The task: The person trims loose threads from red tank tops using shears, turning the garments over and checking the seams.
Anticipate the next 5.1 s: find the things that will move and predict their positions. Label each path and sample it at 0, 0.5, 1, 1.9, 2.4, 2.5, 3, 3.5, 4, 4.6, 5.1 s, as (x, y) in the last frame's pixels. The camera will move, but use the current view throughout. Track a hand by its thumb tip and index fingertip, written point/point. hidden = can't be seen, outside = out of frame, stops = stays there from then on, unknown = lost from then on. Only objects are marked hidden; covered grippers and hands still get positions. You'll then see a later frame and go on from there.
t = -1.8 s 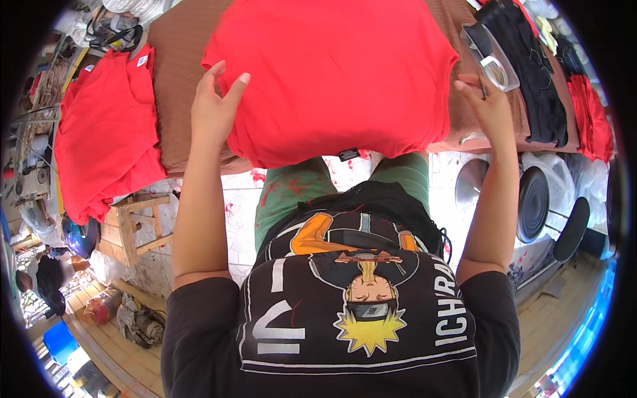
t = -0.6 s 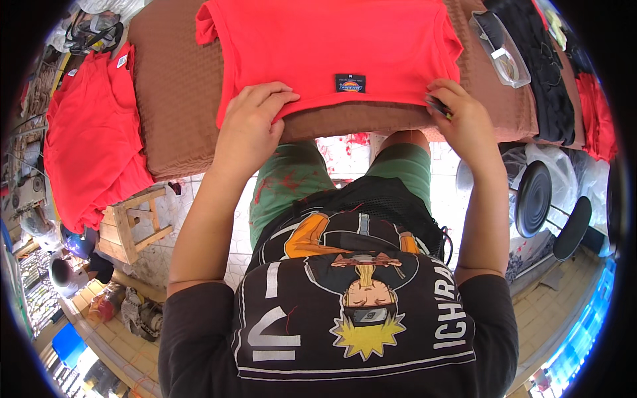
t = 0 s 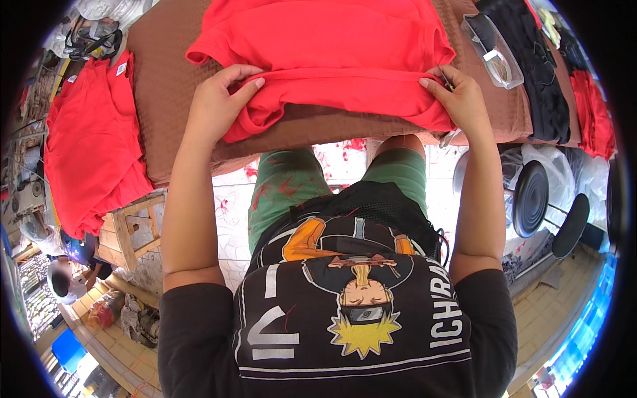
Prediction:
red tank top: (333, 58) (346, 49) (343, 46) outside (369, 6) (347, 1) (327, 35) (349, 41) (338, 64) (339, 70) (330, 68)
small thread shears: (445, 81) (462, 37) (508, 32) hidden hidden hidden (464, 100) (485, 97) (507, 95) (490, 101) (500, 102)
left hand: (260, 82)/(258, 73) (247, 9)/outside (298, 49)/(313, 45) unknown
right hand: (424, 81)/(430, 77) (421, 12)/outside (462, 8)/(458, 43) (472, 75)/(473, 57) unknown

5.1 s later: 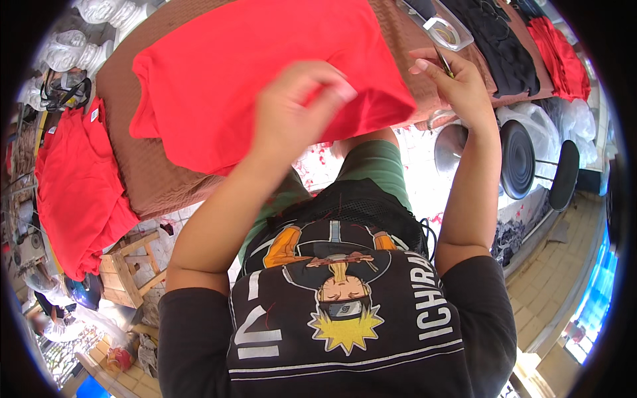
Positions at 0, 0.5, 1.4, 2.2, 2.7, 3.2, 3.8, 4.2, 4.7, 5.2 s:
red tank top: (264, 75) (250, 78) (239, 73) stops
small thread shears: (444, 63) (371, 90) (389, 128) (366, 87) (359, 103) stops
left hand: (335, 88)/(332, 80) (213, 91)/(215, 83) (282, 82)/(277, 73) (317, 100)/(309, 83) (318, 97)/(310, 87) (317, 101)/(312, 89) (322, 104)/(316, 89) (323, 103)/(317, 89) (320, 103)/(315, 90) (318, 99)/(314, 92)
right hand: (420, 64)/(416, 59) (340, 98)/(343, 80) (370, 136)/(367, 125) (337, 92)/(341, 82) (345, 110)/(349, 92) (343, 110)/(345, 96) stops

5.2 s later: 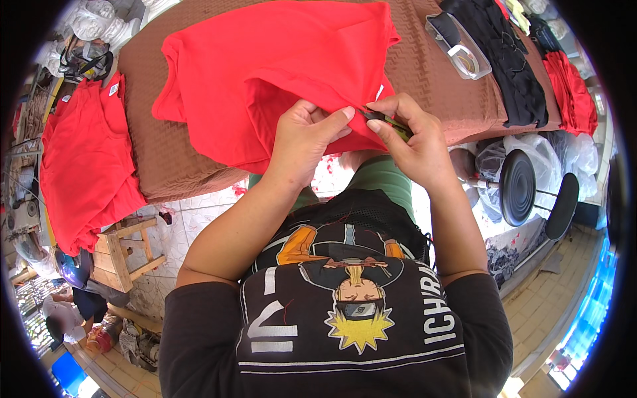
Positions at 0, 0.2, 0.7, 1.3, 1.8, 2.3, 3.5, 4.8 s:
small thread shears: (385, 119) (382, 117) (381, 117) (381, 117) (379, 115) (379, 115) (376, 115) (372, 114)
right hand: (374, 121)/(375, 110) (371, 120)/(373, 109) (370, 118)/(372, 109) (370, 116)/(371, 106) (369, 117)/(370, 107) (367, 118)/(371, 106) (365, 117)/(368, 108) (362, 116)/(365, 106)

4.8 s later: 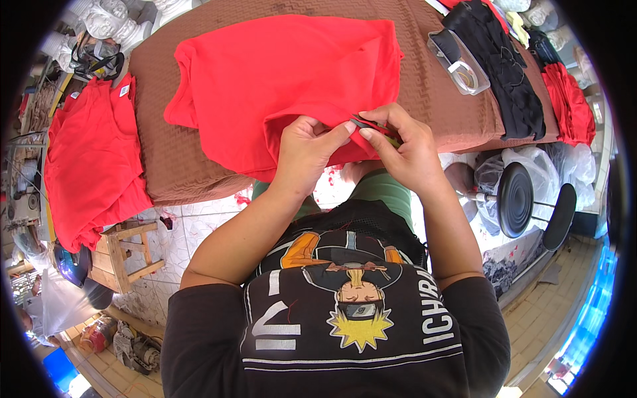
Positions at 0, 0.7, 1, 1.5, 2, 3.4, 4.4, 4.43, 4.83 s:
red tank top: (289, 85) (288, 84) (288, 84) (287, 84) (285, 90) (266, 94) (297, 84) (293, 85) (299, 79)
small thread shears: (376, 128) (376, 128) (378, 128) (373, 126) (360, 185) (392, 126) (464, 118) (449, 119) (456, 92)
left hand: (347, 123)/(347, 114) (347, 123)/(346, 115) (347, 122)/(346, 113) (345, 123)/(347, 114) (252, 61)/(253, 58) (198, 206)/(202, 193) (262, 149)/(275, 125) (264, 149)/(277, 124) (219, 121)/(209, 88)
right hand: (366, 130)/(369, 121) (367, 130)/(369, 122) (368, 130)/(370, 123) (364, 129)/(367, 118) (366, 194)/(345, 154) (394, 140)/(381, 100) (439, 115)/(450, 94) (419, 114)/(433, 89) (432, 75)/(434, 68)

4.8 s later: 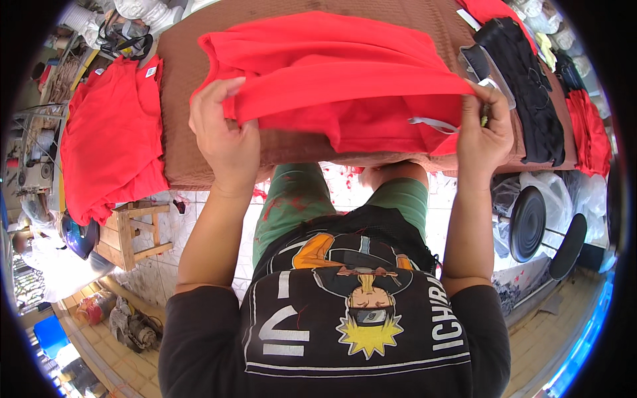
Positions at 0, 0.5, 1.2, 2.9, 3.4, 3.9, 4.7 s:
red tank top: (333, 80) (334, 96) (347, 87) (289, 14) hidden hidden (328, 60)
small thread shears: (485, 111) (469, 132) (510, 100) hidden hidden hidden (516, 122)
left hand: (248, 111)/(242, 78) (296, 170)/(296, 153) (316, 132)/(322, 111) unknown
right hand: (463, 92)/(466, 86) (458, 124)/(459, 116) (487, 87)/(483, 81) (484, 72)/(484, 66) unknown

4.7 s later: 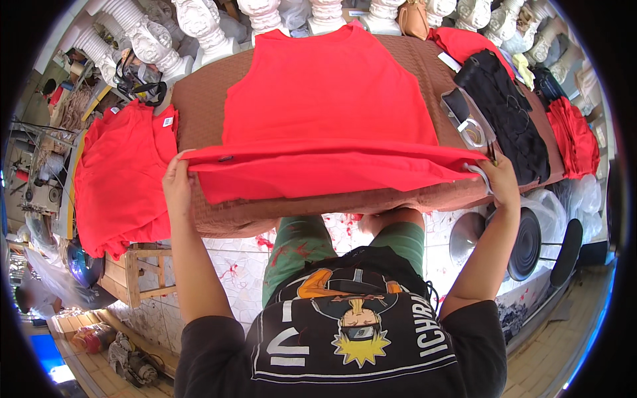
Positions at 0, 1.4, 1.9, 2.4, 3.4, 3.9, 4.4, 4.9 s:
red tank top: (326, 119) (326, 135) (326, 135) (326, 135) (326, 135) (326, 135) (326, 135) (355, 147)
small thread shears: (492, 153) (476, 184) (433, 163) (408, 164) (359, 168) (352, 169) (357, 169) (469, 114)
left hand: (185, 157)/(192, 150) (215, 233)/(217, 228) (170, 213)/(160, 206) (118, 198)/(121, 195) (180, 149)/(174, 148) outside (257, 207)/(249, 200) (284, 141)/(295, 141)
right hand: (478, 158)/(471, 151) (465, 191)/(460, 177) (424, 164)/(416, 153) (430, 257)/(416, 259) (346, 171)/(348, 168) (346, 169)/(342, 162) (349, 171)/(348, 165) (464, 113)/(463, 111)

